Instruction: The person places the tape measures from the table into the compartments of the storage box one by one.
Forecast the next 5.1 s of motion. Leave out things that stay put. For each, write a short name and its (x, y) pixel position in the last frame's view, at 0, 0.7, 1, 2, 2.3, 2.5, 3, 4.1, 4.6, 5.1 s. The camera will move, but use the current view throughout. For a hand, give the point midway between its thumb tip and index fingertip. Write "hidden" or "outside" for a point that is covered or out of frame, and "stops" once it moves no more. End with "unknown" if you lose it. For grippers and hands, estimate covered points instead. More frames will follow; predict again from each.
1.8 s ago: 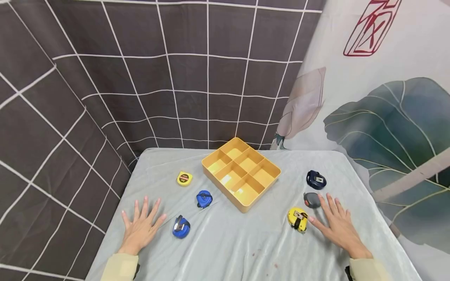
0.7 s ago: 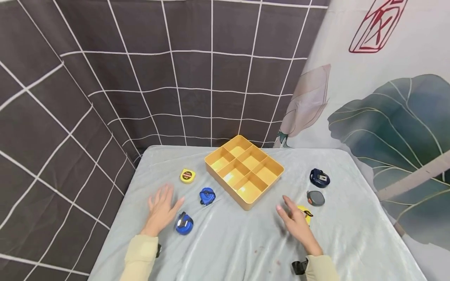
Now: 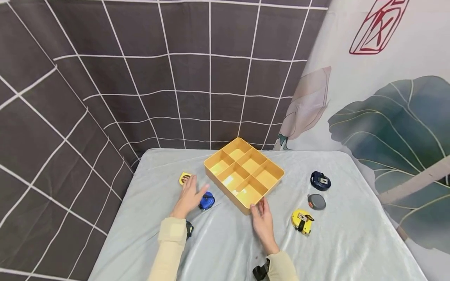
yellow compartment storage box: (244, 173) (246, 179) (250, 179) (249, 190) (249, 190) (250, 192) stops
left hand: (203, 181) (211, 185) (220, 190) (219, 209) stops
right hand: (262, 201) (281, 201) (287, 198) (292, 205) (292, 205) (292, 207) (294, 211) (300, 215) (299, 219) (299, 214)

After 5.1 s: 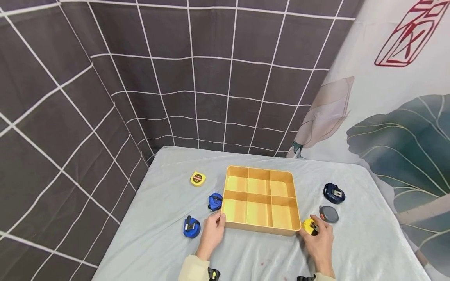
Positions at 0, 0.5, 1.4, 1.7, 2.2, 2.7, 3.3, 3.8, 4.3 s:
yellow tape measure with black strap: (311, 226) (313, 220) (283, 213) (279, 213) (279, 213) (277, 214) (280, 214) (283, 221) (283, 221)
right hand: (309, 224) (312, 216) (282, 211) (279, 212) (281, 214) (281, 218) (280, 213) (306, 204) (325, 205)

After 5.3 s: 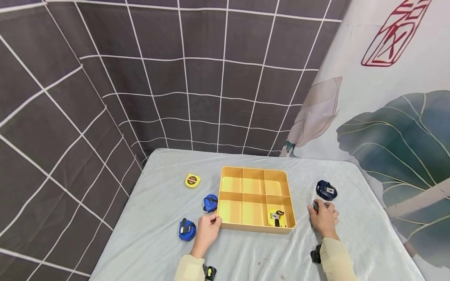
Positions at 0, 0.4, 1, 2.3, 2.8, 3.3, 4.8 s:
gray tape measure: (318, 207) (315, 208) (308, 202) (251, 207) (250, 208) (248, 212) (248, 213)
right hand: (317, 205) (316, 209) (307, 202) (249, 205) (251, 206) (249, 215) (250, 210)

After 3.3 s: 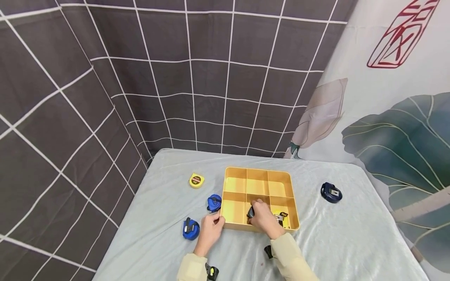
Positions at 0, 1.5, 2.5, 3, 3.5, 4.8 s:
dark navy tape measure: (331, 193) (331, 193) (331, 193) (328, 189) (327, 188) (303, 192)
right hand: (253, 215) (253, 210) (313, 186) (325, 190) (326, 189) (300, 196)

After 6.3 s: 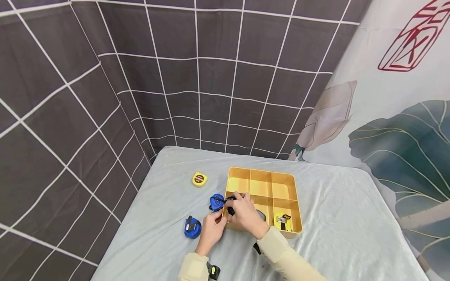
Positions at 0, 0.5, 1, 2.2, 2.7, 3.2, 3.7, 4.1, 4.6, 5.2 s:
dark navy tape measure: (231, 205) (231, 207) (231, 210) (231, 213) (238, 213) stops
left hand: (228, 213) (228, 213) (229, 214) (229, 215) (229, 216) (229, 216) (228, 216) (207, 221) (193, 232) (199, 226)
right hand: (230, 214) (235, 210) (236, 212) (232, 214) (273, 203) (305, 214) stops

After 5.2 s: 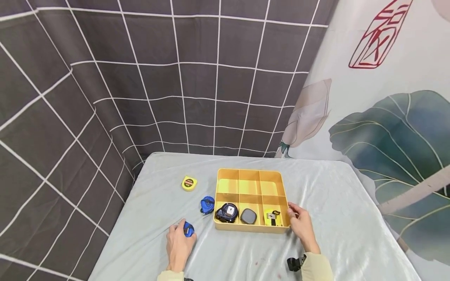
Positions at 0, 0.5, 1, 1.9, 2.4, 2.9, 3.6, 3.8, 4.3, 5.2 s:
blue tape measure: (188, 229) (193, 214) (212, 201) (262, 182) (277, 181) (277, 182) (277, 188) hidden hidden hidden
left hand: (191, 228) (197, 214) (216, 199) (266, 182) (281, 182) (281, 184) (278, 191) stops

